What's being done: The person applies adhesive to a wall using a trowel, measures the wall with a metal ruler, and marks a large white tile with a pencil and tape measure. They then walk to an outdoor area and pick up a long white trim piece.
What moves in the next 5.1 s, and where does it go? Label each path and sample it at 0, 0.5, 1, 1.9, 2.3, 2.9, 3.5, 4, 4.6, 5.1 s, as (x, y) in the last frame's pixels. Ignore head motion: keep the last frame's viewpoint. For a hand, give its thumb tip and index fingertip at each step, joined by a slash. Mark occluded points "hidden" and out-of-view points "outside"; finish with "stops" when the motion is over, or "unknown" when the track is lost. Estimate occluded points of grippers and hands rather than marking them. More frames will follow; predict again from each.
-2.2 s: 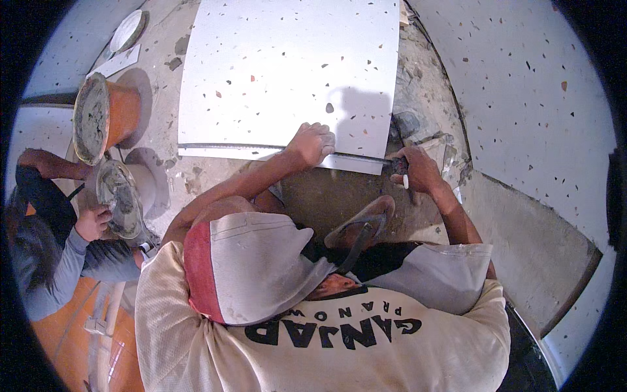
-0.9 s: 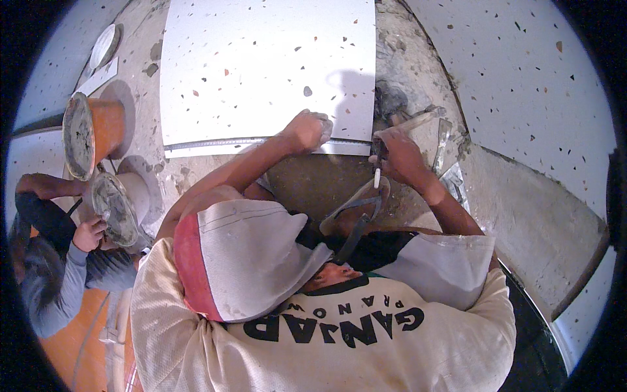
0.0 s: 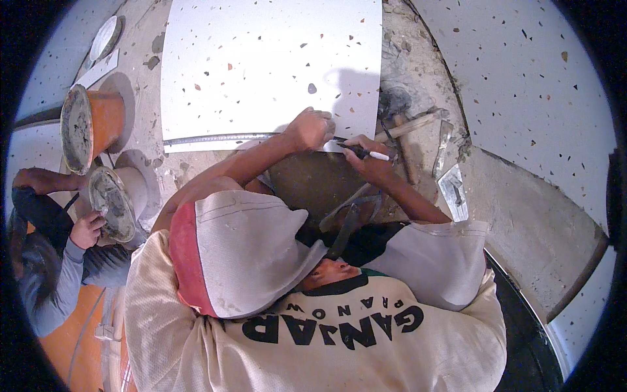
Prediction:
tape measure: hidden hidden hidden hidden (382, 151) (369, 128) (420, 91) (490, 88) hidden hidden
black and white marker pen: (364, 152) (361, 153) (360, 155) (383, 159) (382, 175) (349, 156) (392, 116) (407, 84) outside outside
left hand: (330, 137)/(326, 134) (330, 137)/(327, 134) (330, 136)/(326, 134) (328, 137)/(327, 134) (329, 139)/(327, 135) (309, 139)/(310, 126) (305, 102)/(309, 87) (239, 51)/(241, 43) unknown
right hand: (347, 152)/(349, 144) (347, 153)/(348, 145) (346, 154)/(346, 145) (360, 151)/(359, 144) (373, 166)/(383, 140) (346, 155)/(357, 114) (380, 110)/(401, 87) (409, 80)/(426, 75) outside outside

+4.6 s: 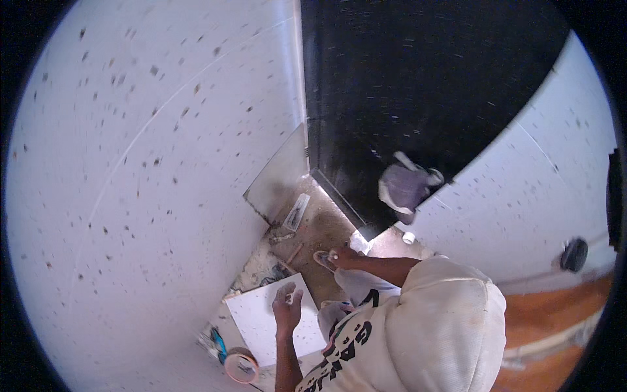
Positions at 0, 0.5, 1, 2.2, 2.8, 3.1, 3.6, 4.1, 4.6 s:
black and white marker pen: (335, 257) (414, 263) (428, 252) (402, 197) (381, 154) (387, 136) (400, 124) (415, 135) (418, 115)
black door: (411, 98) (400, 85) (370, 73) (191, 165) (207, 162) (207, 162) (207, 162) hidden hidden
left hand: (300, 292)/(293, 286) (423, 217)/(422, 190) (423, 197)/(419, 179) (312, 256)/(307, 255) (327, 204)/(324, 207) (323, 158)/(321, 163) (327, 124)/(325, 128) (340, 81)/(337, 85) (351, 75)/(348, 78)
right hand: (327, 260)/(331, 260) (411, 264)/(413, 264) (425, 251)/(426, 251) (398, 193)/(398, 194) (378, 153)/(378, 156) (385, 134)/(385, 137) (399, 121)/(398, 124) (413, 130)/(413, 135) (415, 111)/(415, 117)

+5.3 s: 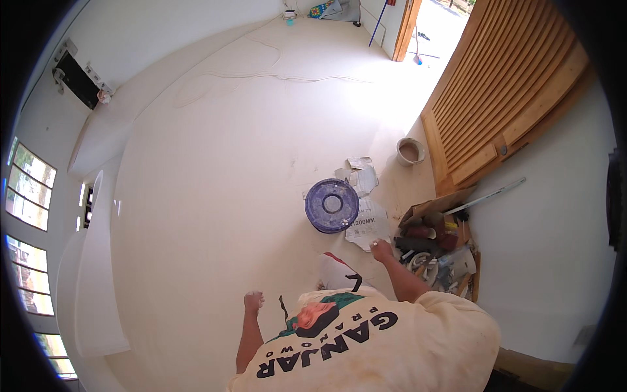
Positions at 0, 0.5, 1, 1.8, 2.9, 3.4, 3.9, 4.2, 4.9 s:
black and white marker pen: (375, 244) (340, 199) (318, 147) (366, 100) (431, 73) (450, 79) (465, 85) (479, 80) (464, 52)
left hand: (261, 292)/(262, 293) (219, 234)/(218, 235) (221, 192)/(220, 194) (278, 90)/(276, 92) (366, 49)/(364, 52) (389, 48)/(388, 50) (420, 45)/(418, 46) (438, 47)/(435, 49) (438, 36)/(436, 37)
right hand: (372, 244)/(375, 244) (337, 199)/(342, 203) (315, 143)/(320, 149) (365, 96)/(366, 103) (429, 71)/(430, 75) (448, 77)/(447, 80) (461, 82)/(461, 85) (479, 79)/(478, 81) (474, 61)/(475, 64)

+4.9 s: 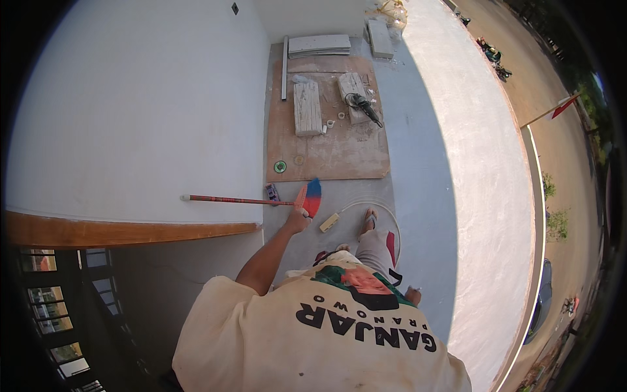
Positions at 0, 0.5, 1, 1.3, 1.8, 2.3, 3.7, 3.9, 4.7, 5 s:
black and white marker pen: (408, 235) (424, 147) (373, 110) (342, 102) (332, 96) (332, 103) (330, 151) (309, 188) (244, 309) (224, 348)
long white trim piece: (285, 69) (285, 69) (285, 69) (285, 69) (283, 78) (282, 61) (365, 193) (374, 239) (275, 347) (196, 359)
left hand: (310, 220)/(305, 217) (299, 200)/(294, 197) (283, 145)/(277, 148) (281, 116)/(277, 115) (287, 95)/(277, 94) (283, 84)/(277, 87) (431, 217)/(421, 227) (449, 263)/(439, 271) (307, 339)/(298, 347) (258, 359)/(253, 364)
right hand: (410, 283)/(408, 290) (422, 147)/(422, 151) (365, 106)/(366, 110) (333, 101)/(332, 104) (327, 99)/(326, 101) (325, 103)/(324, 104) (322, 148)/(329, 153) (321, 215)/(329, 220) (250, 336)/(256, 333) (208, 353)/(215, 349)

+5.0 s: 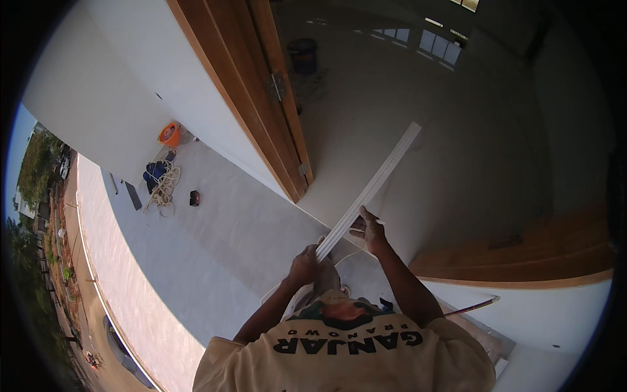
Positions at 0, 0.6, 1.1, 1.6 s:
long white trim piece: (367, 193) (362, 62) (367, 16) (335, 6)
left hand: (324, 263)/(318, 248) (340, 140)/(332, 136) (352, 81)/(342, 82) (335, 54)/(327, 57)
right hand: (363, 209)/(357, 211) (418, 202)/(417, 206) (429, 127)/(429, 128) (404, 72)/(405, 73)

